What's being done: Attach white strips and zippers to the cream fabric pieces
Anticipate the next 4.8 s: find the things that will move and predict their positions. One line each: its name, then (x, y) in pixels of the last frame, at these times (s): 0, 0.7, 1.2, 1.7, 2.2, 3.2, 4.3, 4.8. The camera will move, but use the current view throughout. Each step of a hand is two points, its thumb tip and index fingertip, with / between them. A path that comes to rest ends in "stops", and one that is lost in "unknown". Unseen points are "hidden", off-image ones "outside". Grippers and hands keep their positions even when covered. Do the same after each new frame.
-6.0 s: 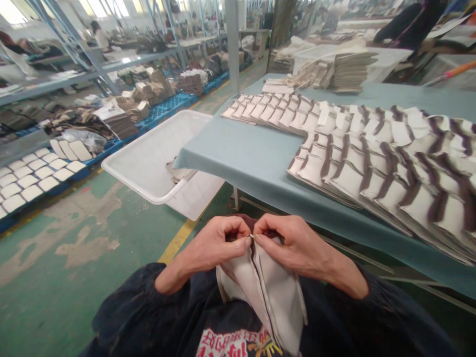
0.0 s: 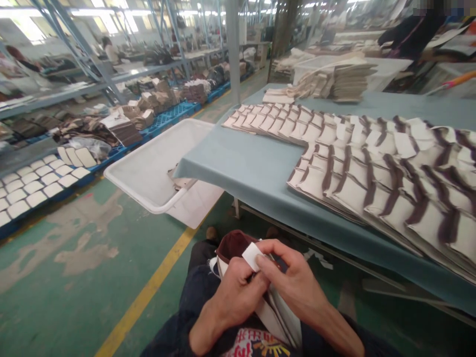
cream fabric pouch with brown lining: (249, 283) (241, 270) (238, 274) (230, 275) (234, 281) (228, 284) (237, 286) (238, 287)
white strip: (253, 258) (259, 252) (258, 257) (242, 256) (250, 267) (247, 287) (251, 281) (254, 283)
left hand: (274, 268)/(269, 291) (257, 262)/(260, 272) (253, 263)/(259, 272) (248, 261)/(249, 270) (249, 271)/(257, 278) (227, 284)/(221, 295) (238, 265)/(239, 279) (235, 263)/(243, 277)
right hand: (257, 258)/(252, 261) (262, 254)/(257, 259) (263, 256)/(260, 261) (255, 274)/(242, 259) (249, 265)/(250, 273) (241, 275)/(248, 284) (242, 268)/(251, 276) (241, 270)/(252, 275)

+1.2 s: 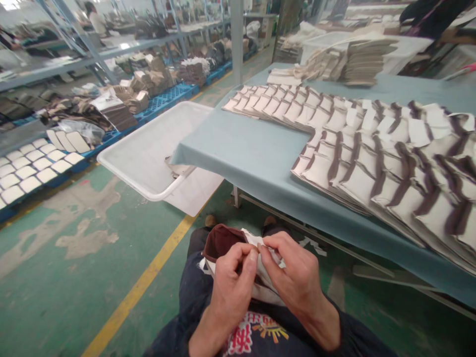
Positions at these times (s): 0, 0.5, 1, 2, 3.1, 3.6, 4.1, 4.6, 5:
cream fabric pouch with brown lining: (238, 263) (230, 263) (234, 269) (228, 272) (237, 274) (238, 275) (239, 277) (237, 277) (234, 276)
white strip: (259, 246) (242, 244) (250, 256) (247, 274) (251, 270) (254, 271) (253, 271) (253, 270) (250, 267)
left hand: (254, 252)/(260, 261) (249, 250)/(250, 259) (250, 259)/(257, 266) (226, 272)/(220, 282) (238, 254)/(238, 267) (235, 251)/(243, 265) (235, 253)/(243, 265) (238, 256)/(243, 263) (244, 263)/(242, 261)
right hand: (264, 245)/(261, 250) (256, 263)/(242, 248) (250, 254)/(250, 262) (240, 264)/(248, 272) (242, 257)/(251, 265) (241, 258)/(252, 263) (241, 260)/(251, 266) (241, 258)/(249, 265) (240, 256)/(248, 262)

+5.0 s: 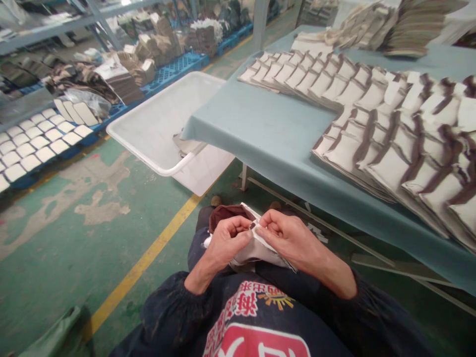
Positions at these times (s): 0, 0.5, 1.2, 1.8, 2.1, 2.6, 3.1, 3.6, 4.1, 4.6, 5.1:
cream fabric pouch with brown lining: (247, 246) (237, 231) (241, 243) (240, 241) (241, 249) (241, 253) (245, 246) (264, 260) (266, 254) (263, 255) (265, 249)
white strip: (263, 239) (260, 236) (259, 253) (255, 246) (253, 246) (253, 253) (248, 246) (262, 268) (269, 260) (269, 264) (276, 270)
left hand: (257, 235)/(254, 234) (252, 235)/(255, 237) (250, 239)/(250, 244) (247, 233)/(250, 235) (244, 235)/(247, 239) (249, 234)/(239, 247) (243, 226)/(240, 236) (251, 234)/(251, 240) (251, 239)/(257, 244) (251, 247)/(260, 230) (264, 243)/(254, 263)
right hand: (254, 228)/(261, 236) (258, 228)/(261, 235) (254, 231)/(256, 243) (255, 231)/(259, 239) (252, 241)/(256, 248) (243, 243)/(252, 252) (257, 238)/(258, 218) (237, 243)/(256, 234) (276, 211)/(275, 243) (258, 239)/(283, 248) (275, 241)/(275, 251)

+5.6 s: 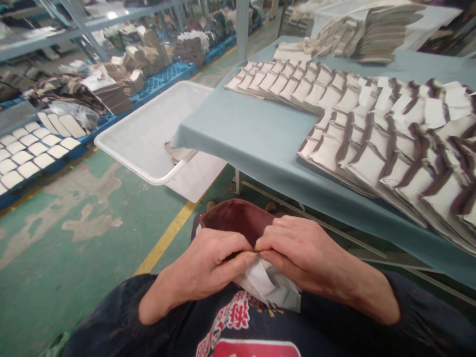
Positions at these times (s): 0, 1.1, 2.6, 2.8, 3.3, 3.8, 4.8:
cream fabric pouch with brown lining: (254, 260) (250, 263) (283, 258) (301, 253) (278, 267) (272, 274) (261, 280)
left hand: (256, 253)/(248, 268) (246, 253)/(231, 274) (238, 202)/(246, 214) (265, 186)/(269, 205) (260, 224)/(259, 230) (255, 227)/(254, 237) (251, 239)/(245, 246)
right hand: (258, 252)/(262, 261) (243, 239)/(259, 256) (268, 215)/(282, 219) (270, 194)/(288, 204) (264, 222)/(275, 226) (266, 224)/(270, 229) (256, 231)/(262, 239)

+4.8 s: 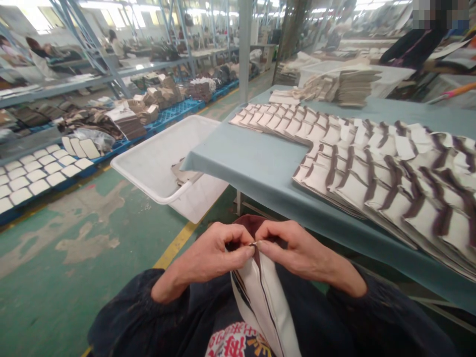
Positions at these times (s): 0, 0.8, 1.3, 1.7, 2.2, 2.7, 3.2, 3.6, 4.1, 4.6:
cream fabric pouch with brown lining: (262, 290) (267, 287) (262, 293) (260, 292) (259, 294) (265, 301) (271, 307) (268, 300) (266, 283) (276, 263)
left hand: (252, 251)/(247, 259) (251, 250)/(254, 257) (248, 259)/(253, 260) (242, 263)/(249, 259) (254, 263)/(245, 272) (248, 277)/(242, 287) (268, 277)/(258, 291) (268, 261)/(252, 273) (263, 239)/(246, 253) (256, 235)/(248, 235)
right hand: (257, 244)/(263, 252) (265, 245)/(264, 251) (261, 258)/(264, 258) (266, 258)/(265, 261) (265, 261)/(263, 266) (265, 281)/(262, 281) (271, 275)/(279, 275) (268, 258)/(270, 271) (261, 236)/(277, 246) (257, 215)/(270, 224)

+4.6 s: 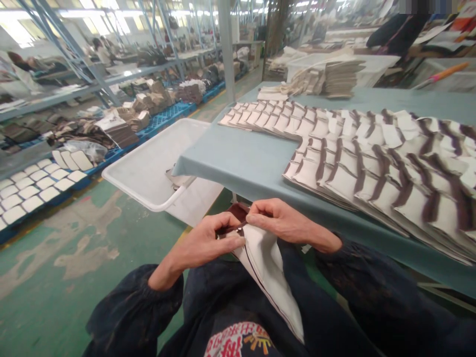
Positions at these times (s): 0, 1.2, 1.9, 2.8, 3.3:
cream fabric pouch with brown lining: (265, 266) (258, 287) (252, 291) (257, 296) (265, 303)
left hand: (244, 238)/(237, 239) (245, 254)/(246, 259) (240, 258)/(241, 264) (248, 263)/(246, 274) (254, 285)/(250, 292)
right hand: (243, 218)/(259, 226) (249, 245)/(247, 247) (248, 246)/(246, 252) (255, 255)/(258, 263) (269, 219)/(267, 227)

